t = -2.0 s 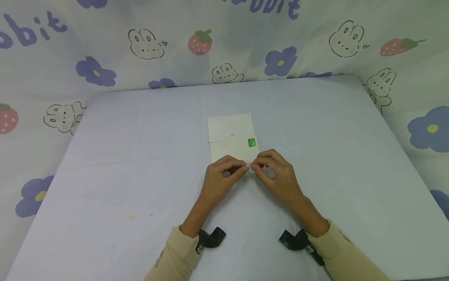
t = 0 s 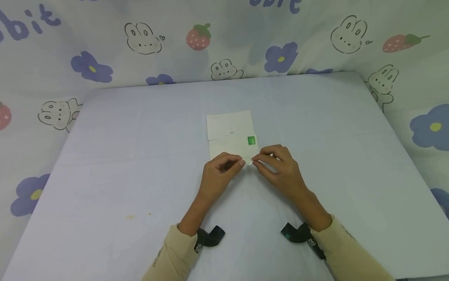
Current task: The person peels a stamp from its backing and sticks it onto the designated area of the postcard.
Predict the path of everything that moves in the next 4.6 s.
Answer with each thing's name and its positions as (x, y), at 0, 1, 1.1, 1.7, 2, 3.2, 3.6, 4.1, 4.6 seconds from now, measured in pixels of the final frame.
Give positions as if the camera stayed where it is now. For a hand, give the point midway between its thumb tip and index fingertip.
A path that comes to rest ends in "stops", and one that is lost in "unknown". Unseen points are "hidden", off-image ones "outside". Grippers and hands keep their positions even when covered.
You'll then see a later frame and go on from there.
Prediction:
left hand: (237, 162) (225, 155) (223, 154) (215, 148) (214, 147) (207, 137) (207, 135) (205, 134) (203, 130)

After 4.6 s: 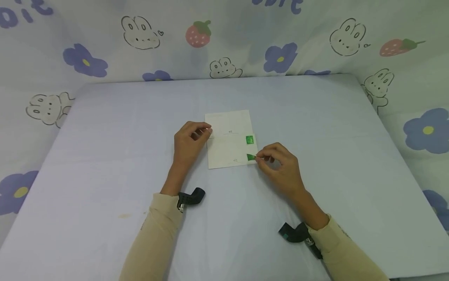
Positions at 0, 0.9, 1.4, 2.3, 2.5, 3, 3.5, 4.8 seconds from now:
green stamp: (250, 157) (252, 156) (254, 147) (257, 127) (255, 124) (250, 117) (246, 113) (244, 114)
right hand: (251, 160) (252, 158) (254, 150) (255, 128) (253, 125) (248, 119) (244, 113) (244, 110)

